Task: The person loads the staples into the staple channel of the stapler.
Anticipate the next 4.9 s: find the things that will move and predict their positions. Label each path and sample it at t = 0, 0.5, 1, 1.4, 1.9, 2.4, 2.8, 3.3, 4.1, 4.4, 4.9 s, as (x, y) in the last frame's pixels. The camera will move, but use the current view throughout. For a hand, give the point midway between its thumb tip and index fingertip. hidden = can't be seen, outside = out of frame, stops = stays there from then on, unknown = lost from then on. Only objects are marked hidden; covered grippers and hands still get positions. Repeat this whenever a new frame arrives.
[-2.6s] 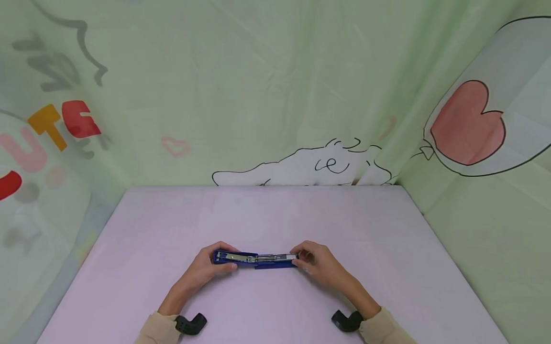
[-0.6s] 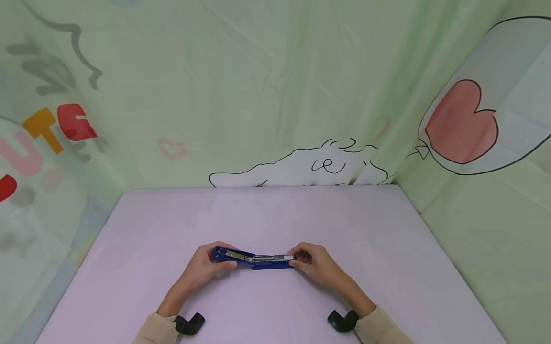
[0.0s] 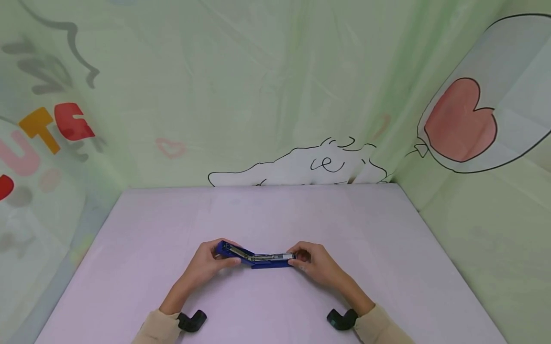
blue stapler: (256, 259) (258, 258) (260, 259) (262, 258) (263, 258) (265, 258) (267, 257) (269, 256) (272, 255) stops
left hand: (253, 254) (258, 254) (260, 253) (263, 252) (265, 254) (266, 253) (269, 252) (274, 250) (279, 251) stops

